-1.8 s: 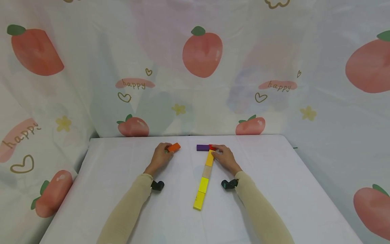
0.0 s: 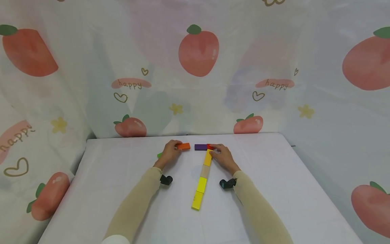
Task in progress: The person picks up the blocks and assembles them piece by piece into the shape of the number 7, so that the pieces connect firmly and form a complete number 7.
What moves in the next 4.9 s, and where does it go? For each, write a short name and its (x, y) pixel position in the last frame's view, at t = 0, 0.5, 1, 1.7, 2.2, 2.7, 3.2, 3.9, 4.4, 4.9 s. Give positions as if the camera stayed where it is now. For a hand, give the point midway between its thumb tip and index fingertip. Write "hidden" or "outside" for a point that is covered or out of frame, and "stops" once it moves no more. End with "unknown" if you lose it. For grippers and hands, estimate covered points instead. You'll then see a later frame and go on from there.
left hand: (189, 147) (190, 147) (191, 146) (193, 146) (193, 146) (192, 146) (190, 145) (184, 145) (175, 145) (167, 146)

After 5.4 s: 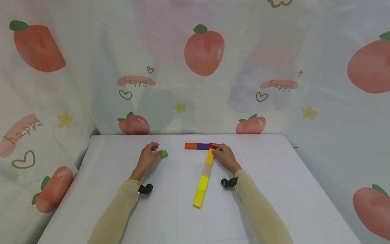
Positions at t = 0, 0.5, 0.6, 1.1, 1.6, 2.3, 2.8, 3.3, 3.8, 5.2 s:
small green cube block: (165, 154) (165, 154) (164, 153) (164, 154) (162, 153) (162, 151) (165, 150) (169, 149) (173, 147) (181, 146)
left hand: (168, 147) (169, 152) (169, 153) (171, 154) (169, 153) (168, 151) (172, 150) (176, 148) (180, 147) (187, 145)

